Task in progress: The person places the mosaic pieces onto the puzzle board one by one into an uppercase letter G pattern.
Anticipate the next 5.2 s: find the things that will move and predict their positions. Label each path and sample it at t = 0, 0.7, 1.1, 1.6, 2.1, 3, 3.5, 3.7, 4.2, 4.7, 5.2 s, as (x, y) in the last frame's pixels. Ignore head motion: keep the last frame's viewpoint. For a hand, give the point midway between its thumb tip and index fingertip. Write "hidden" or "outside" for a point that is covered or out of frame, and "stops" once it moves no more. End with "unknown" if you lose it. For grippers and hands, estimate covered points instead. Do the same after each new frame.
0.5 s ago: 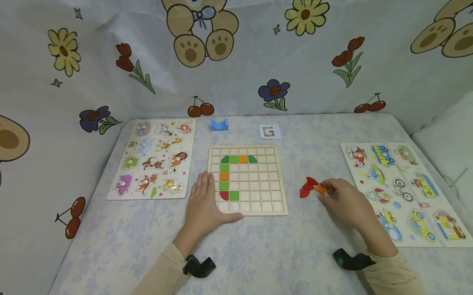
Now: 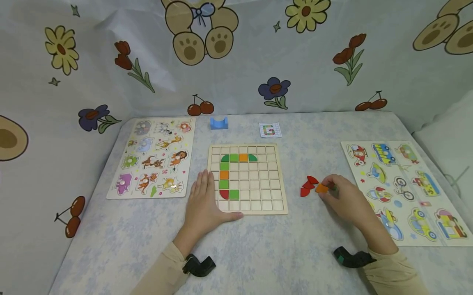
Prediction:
orange square tile: (321, 188) (266, 190) (246, 192) stops
red quarter-circle tile: (305, 192) (305, 192) (305, 192) (305, 192) (305, 192) (303, 193) (303, 193) (301, 193) (262, 190) (256, 189) (255, 192)
right hand: (326, 191) (268, 192) (248, 195) (246, 195) (257, 199) (305, 197) (303, 196) (301, 196) (262, 193) (255, 193) (254, 196)

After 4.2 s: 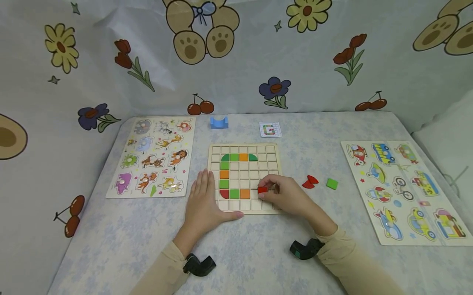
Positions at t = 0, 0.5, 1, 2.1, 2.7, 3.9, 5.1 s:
green square tile: (332, 184) (332, 184) (332, 184) (332, 184) (328, 183) (255, 182) (255, 184)
right hand: (263, 193) (256, 193) (254, 196) (325, 184) (329, 184) (256, 184) (315, 182)

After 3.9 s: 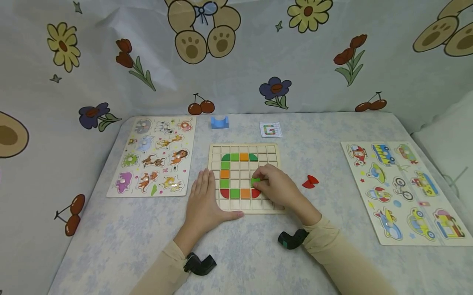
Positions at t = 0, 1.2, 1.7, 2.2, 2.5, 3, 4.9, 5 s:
red quarter-circle tile: (313, 179) (315, 179) (317, 184) (317, 183) (316, 178) (288, 172) (254, 174) (254, 174)
right hand: (256, 184) (315, 182) (319, 185) (321, 186) (320, 180) (293, 171) (306, 186) (307, 186)

